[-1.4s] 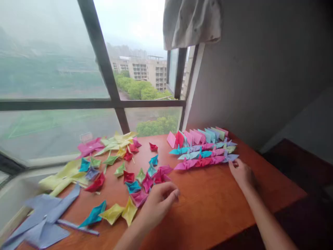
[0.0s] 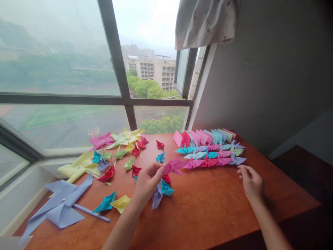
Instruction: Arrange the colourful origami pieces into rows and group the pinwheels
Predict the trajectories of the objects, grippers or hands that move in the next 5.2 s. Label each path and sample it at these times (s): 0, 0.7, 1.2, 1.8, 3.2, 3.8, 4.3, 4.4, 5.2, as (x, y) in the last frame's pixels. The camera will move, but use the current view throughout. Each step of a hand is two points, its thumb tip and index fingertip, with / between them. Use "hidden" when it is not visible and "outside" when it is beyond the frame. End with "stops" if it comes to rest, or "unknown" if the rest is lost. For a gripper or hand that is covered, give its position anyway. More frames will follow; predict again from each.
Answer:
magenta paper crane: (174, 166) (169, 168) (171, 171) (171, 173) (174, 173) (167, 167) (169, 166) (170, 167) (214, 152)
left hand: (165, 168)/(165, 171) (164, 169)/(164, 172) (166, 173)/(168, 176) (167, 174)/(169, 176) (166, 175)/(163, 181) (162, 168)/(158, 178) (173, 175)/(169, 183) (174, 176)/(171, 183) (172, 172)/(172, 184)
right hand: (242, 166)/(239, 168) (175, 164)/(176, 170) (176, 171)/(175, 172) (174, 173)/(171, 174) (190, 167)/(189, 170) (194, 159)/(194, 169) (175, 171)/(175, 173) (175, 171)/(175, 173) (216, 160)/(216, 159)

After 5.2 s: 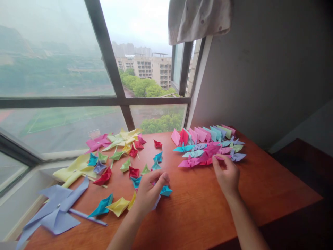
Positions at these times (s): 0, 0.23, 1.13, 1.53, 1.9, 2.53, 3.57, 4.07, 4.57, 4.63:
magenta paper crane: (211, 150) (252, 151) (251, 156) (249, 155) (248, 155) (248, 155) (248, 154) (248, 155) stops
right hand: (214, 158)/(214, 157) (255, 158)/(255, 158) (253, 161)/(255, 162) (250, 159)/(252, 160) (249, 159)/(251, 160) (249, 159)/(250, 160) (249, 158)/(250, 159) (257, 157)/(258, 156) unknown

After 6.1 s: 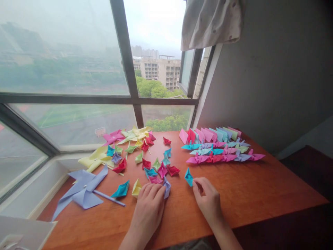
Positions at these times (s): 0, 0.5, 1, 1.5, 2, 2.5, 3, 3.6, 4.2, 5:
teal paper boat: (189, 178) (202, 173) stops
lavender paper boat: (166, 187) (166, 187) (166, 187) (166, 187) (166, 187) (166, 187) (166, 185) (199, 174) (213, 172) (212, 172)
yellow paper boat: hidden hidden hidden (155, 197) (156, 198) (156, 191) (157, 192) (160, 193) (163, 195) (176, 197)
left hand: (162, 198)/(168, 189) (160, 197)/(167, 190) (159, 195)/(165, 188) (158, 193)/(160, 186) (156, 204)/(156, 196) (155, 202)/(158, 200) (154, 202)/(157, 198) (156, 205)/(159, 201) (158, 206)/(161, 204) (163, 204)/(171, 201)
right hand: (195, 184)/(193, 184) (207, 178)/(205, 176) (206, 178)/(204, 178) (207, 178)/(205, 176) (200, 185)/(196, 181) (163, 199)/(161, 196) (170, 193)/(168, 193) (205, 186)/(204, 186) (218, 178)/(216, 179) (192, 200)/(186, 189)

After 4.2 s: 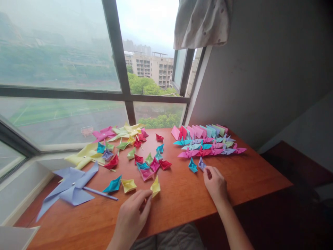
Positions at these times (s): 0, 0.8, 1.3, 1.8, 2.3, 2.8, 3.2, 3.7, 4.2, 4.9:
lavender paper boat: (201, 165) (201, 164) (201, 164) (201, 165) (191, 168) (163, 190) (161, 189) stops
yellow paper boat: (155, 187) (167, 188) (160, 181) (159, 185) (157, 183) stops
left hand: (150, 197)/(154, 196) (155, 196)/(163, 193) (152, 191)/(157, 187) (152, 190)/(156, 185) (152, 191)/(155, 185) (153, 195)/(158, 190) (152, 195)/(158, 189) (152, 195)/(158, 189) (153, 196)/(160, 189) (151, 195)/(159, 191)
right hand: (206, 170)/(205, 171) (182, 191)/(177, 181) (200, 175)/(199, 169) (206, 169)/(204, 168) (199, 177)/(196, 175) (175, 189)/(171, 187) (173, 191)/(166, 187) (166, 193)/(160, 190) (163, 192)/(158, 194) (167, 192)/(163, 192)

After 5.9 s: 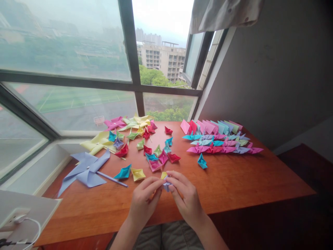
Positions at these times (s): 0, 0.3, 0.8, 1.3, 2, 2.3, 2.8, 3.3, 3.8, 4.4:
left hand: (161, 186)/(168, 184) (161, 186)/(169, 182) (161, 186)/(168, 183) (160, 186)/(167, 182) (161, 188)/(169, 184) (162, 188)/(170, 185) (162, 188)/(167, 179) (161, 188)/(163, 188) (163, 188)/(167, 189) (165, 190)/(165, 194)
right hand: (172, 187)/(164, 179) (176, 186)/(165, 176) (176, 182)/(174, 177) (173, 184)/(169, 184) (174, 186)/(169, 185) (172, 187)/(169, 185) (173, 188)/(169, 189) (170, 196)/(165, 187) (170, 188)/(168, 187) (168, 190)/(164, 189)

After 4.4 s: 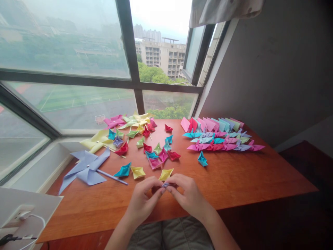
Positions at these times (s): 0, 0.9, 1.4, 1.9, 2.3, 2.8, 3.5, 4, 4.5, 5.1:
left hand: (165, 188)/(165, 191) (164, 190)/(168, 192) (165, 189)/(169, 187) (163, 188)/(163, 192) (163, 189)/(167, 190) (161, 184)/(165, 183) (162, 187)/(166, 187) (161, 188)/(165, 188) (160, 185)/(161, 187) (159, 185)/(162, 187)
right hand: (168, 188)/(163, 187) (173, 189)/(168, 194) (171, 187)/(168, 191) (168, 190)/(165, 192) (169, 190)/(167, 193) (172, 184)/(167, 184) (172, 186)/(166, 188) (172, 187)/(168, 189) (178, 184)/(173, 185) (179, 183)/(176, 184)

